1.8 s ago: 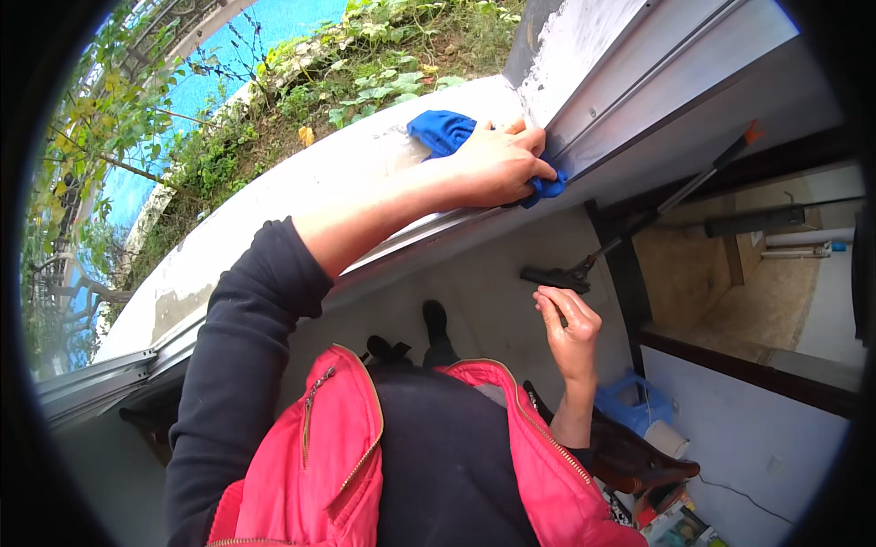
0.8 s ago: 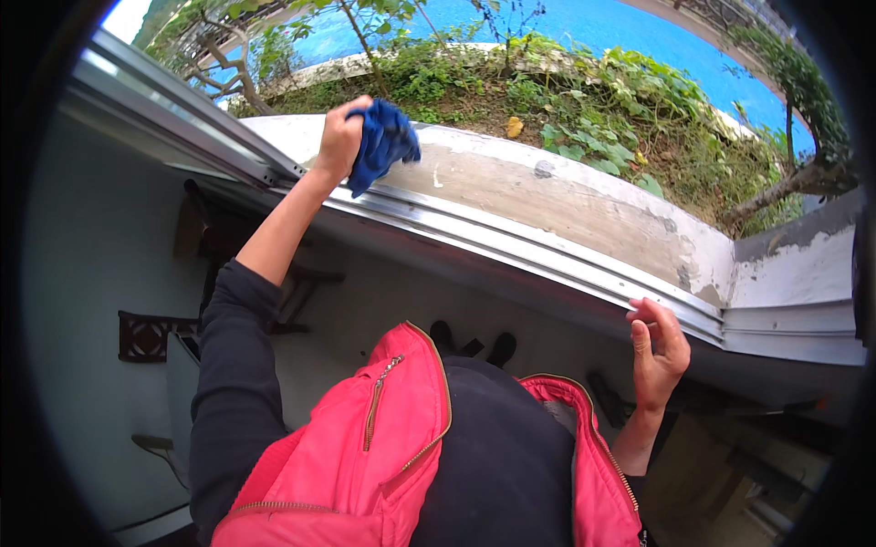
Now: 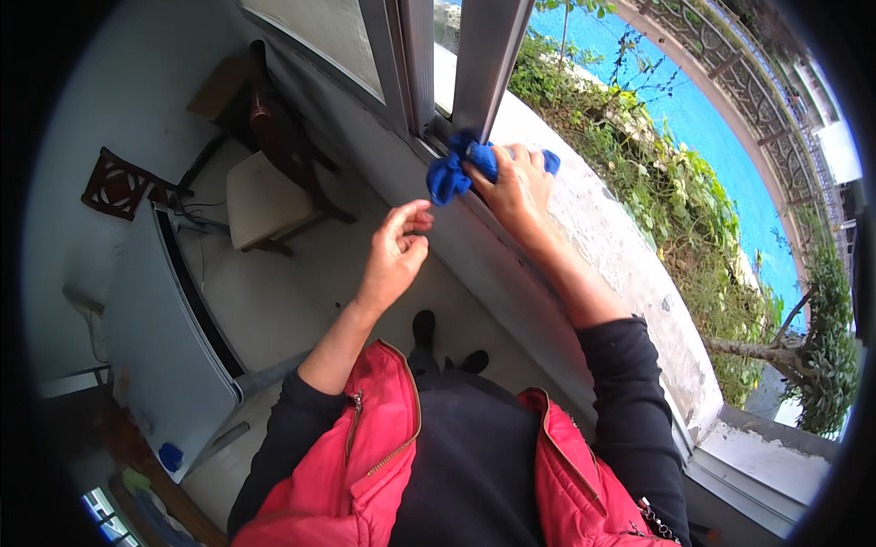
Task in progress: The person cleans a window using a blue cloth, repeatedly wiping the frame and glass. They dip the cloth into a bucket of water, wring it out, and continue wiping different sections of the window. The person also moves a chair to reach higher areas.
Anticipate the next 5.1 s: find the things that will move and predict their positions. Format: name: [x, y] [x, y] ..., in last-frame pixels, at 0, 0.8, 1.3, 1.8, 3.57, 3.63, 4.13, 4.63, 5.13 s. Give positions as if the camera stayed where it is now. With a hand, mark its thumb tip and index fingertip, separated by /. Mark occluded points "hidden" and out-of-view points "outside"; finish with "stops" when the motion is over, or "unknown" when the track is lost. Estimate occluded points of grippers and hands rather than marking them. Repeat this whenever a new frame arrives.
blue cleaning cloth: [468, 167] [497, 198] [518, 213] [468, 152] [677, 427] [682, 422] [687, 423] [709, 332] [725, 251]
left hand: [427, 241]/[430, 203] [502, 84]/outside [498, 29]/outside [397, 91]/[313, 27] [600, 322]/[624, 310] [604, 321]/[629, 309] [580, 311]/[605, 294] [728, 273]/[725, 275] [741, 280]/[731, 283]
right hand: [481, 179]/[495, 162] [495, 226]/[496, 187] [516, 231]/[531, 202] [421, 176]/[430, 144] [681, 420]/[684, 422] [692, 413]/[696, 417] [690, 417]/[694, 424] [754, 321]/[732, 304] [788, 268]/[751, 234]

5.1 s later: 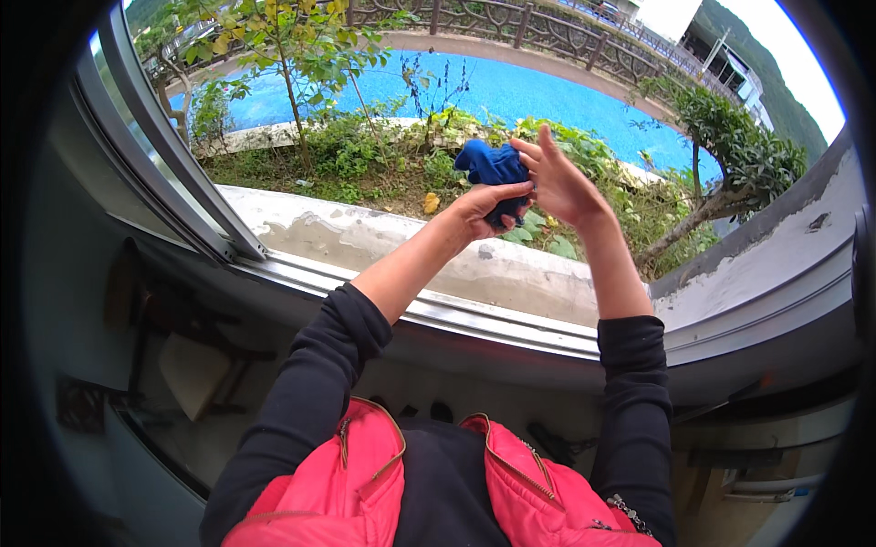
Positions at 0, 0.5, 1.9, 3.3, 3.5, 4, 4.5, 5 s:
blue cleaning cloth: [495, 172] [533, 149] [360, 288] outside outside hidden hidden outside
left hand: [528, 179]/[527, 189] [535, 139]/[557, 155] [374, 327]/[345, 269] outside unknown
right hand: [557, 127]/[522, 138] [579, 142]/[535, 119] [347, 240]/[324, 230] outside unknown

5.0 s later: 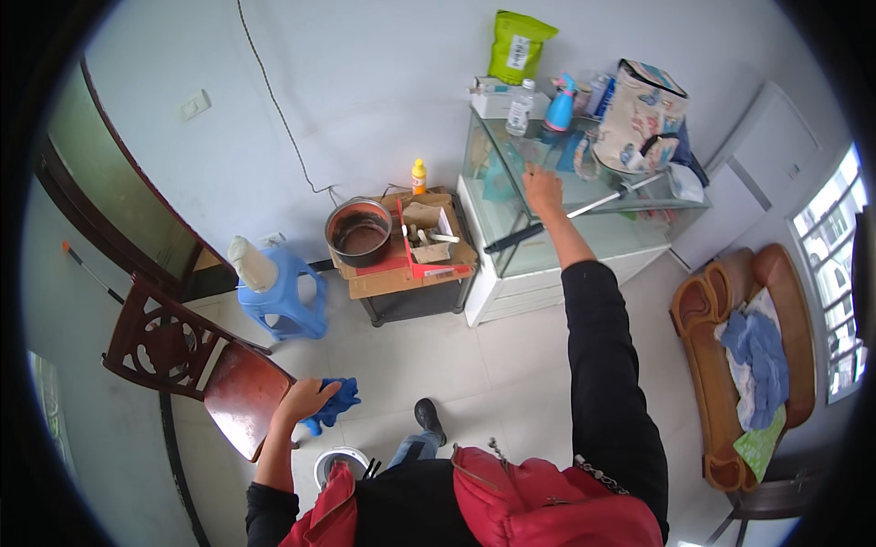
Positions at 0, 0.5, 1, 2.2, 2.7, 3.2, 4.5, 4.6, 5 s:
blue cleaning cloth: [333, 401] [288, 378] [274, 452] hidden hidden hidden hidden hidden hidden
wooden-handled scraper: hidden [506, 172] [335, 440] [115, 497] hidden hidden hidden hidden hidden
left hand: [334, 384]/[324, 387] [253, 358]/[258, 362] [296, 482]/[291, 460] unknown
right hand: [522, 180]/[532, 171] [514, 201]/[511, 181] [345, 450]/[322, 435] [112, 495]/[114, 496] [92, 468]/[84, 462] unknown

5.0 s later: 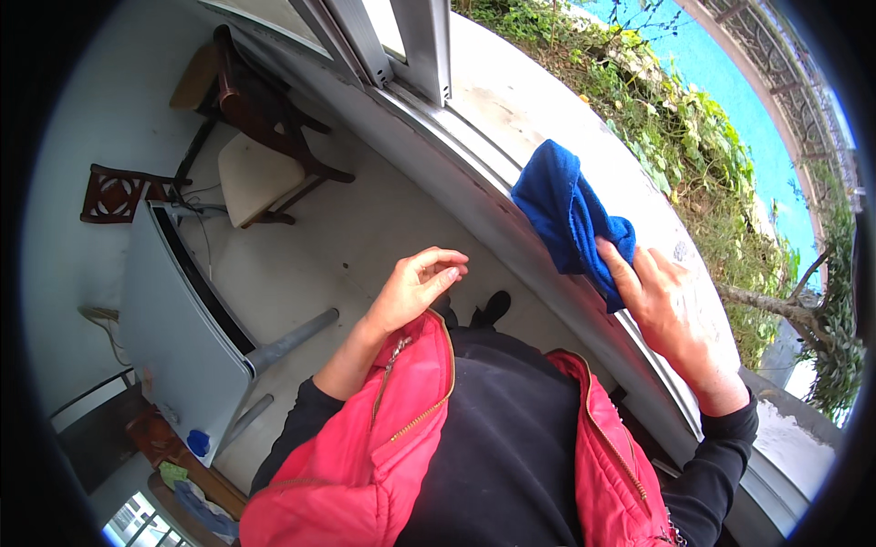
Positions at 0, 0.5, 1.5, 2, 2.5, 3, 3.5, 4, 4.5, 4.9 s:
blue cleaning cloth: [572, 219] [445, 102] [511, 171] [622, 314] [648, 328] [439, 111] [595, 272] [696, 424] [734, 345] [695, 292]
wooden-handled scraper: hidden hidden hidden hidden hidden hidden hidden hidden [677, 345] [625, 256]
left hand: [455, 271]/[463, 261] [435, 264]/[442, 256] [427, 236]/[437, 226] [475, 269]/[489, 263] [442, 273]/[452, 264] [446, 260]/[455, 249] [477, 252]/[495, 243] [617, 328]/[633, 325] [745, 371]/[736, 337] [679, 303]/[681, 285]
right hand: [621, 289]/[605, 239] [504, 160]/[478, 126] [560, 241]/[548, 209] [642, 364]/[639, 335] [659, 363]/[653, 337] [488, 165]/[483, 148] [611, 342]/[614, 323] [697, 457]/[699, 440] [699, 346]/[703, 333] [617, 282]/[667, 288]

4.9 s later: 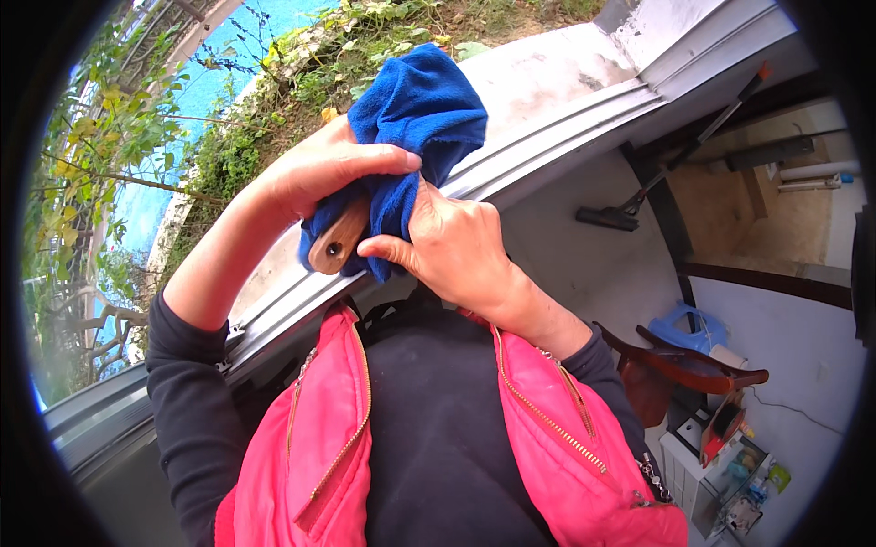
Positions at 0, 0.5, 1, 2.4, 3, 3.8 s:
blue cleaning cloth: [411, 130] [414, 186] [552, 132] [472, 175] [603, 124] [608, 116]
wooden-handled scraper: [342, 235] hidden hidden [371, 230] [536, 131] [540, 137]
left hand: [408, 165]/[415, 136] [416, 206]/[420, 181] [561, 131]/[555, 101] [479, 188]/[474, 175] [605, 103]/[610, 96] [643, 113]/[637, 96]
right hand: [360, 254]/[405, 165] [531, 248]/[530, 207] [546, 254]/[547, 224] [567, 270]/[569, 246] [574, 271]/[581, 248] [585, 258]/[592, 238]

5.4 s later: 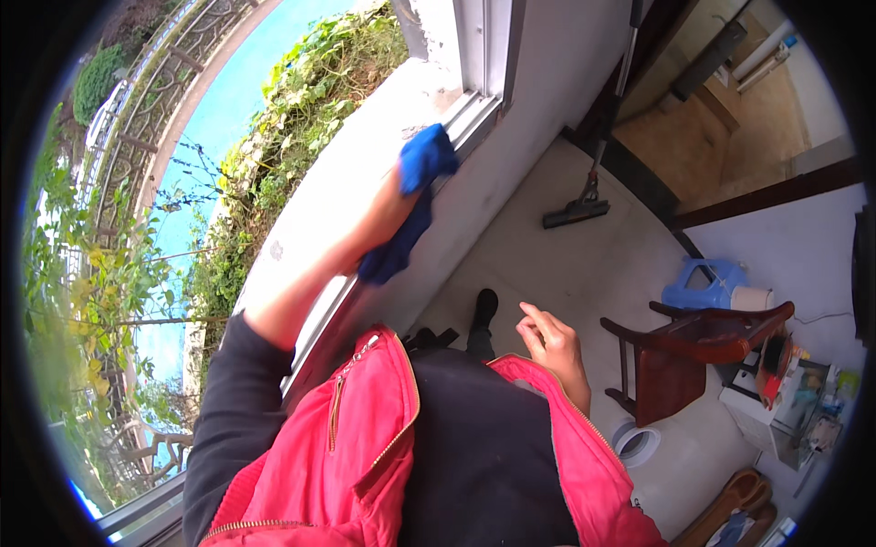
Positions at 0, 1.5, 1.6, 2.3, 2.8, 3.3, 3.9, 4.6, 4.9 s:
blue cleaning cloth: [415, 194] [370, 267] [373, 263] [305, 306] [296, 369] [330, 341] [303, 400] [312, 396] [311, 399]
wooden-handled scraper: hidden hidden hidden [298, 405] hidden hidden hidden hidden [354, 384]
left hand: [432, 172]/[435, 144] [368, 262]/[364, 256] [367, 265]/[363, 259] [314, 334]/[309, 322] [274, 406]/[276, 348] [265, 362]/[279, 324] [235, 369]/[238, 350] [302, 373]/[276, 341] [253, 365]/[250, 329]
right hand: [517, 326]/[521, 305] [492, 270]/[482, 251] [494, 267]/[484, 249] [481, 282]/[465, 245] [366, 363]/[325, 342] [317, 205]/[309, 202] [308, 312]/[297, 303] [330, 351]/[317, 341] [366, 422]/[355, 423]

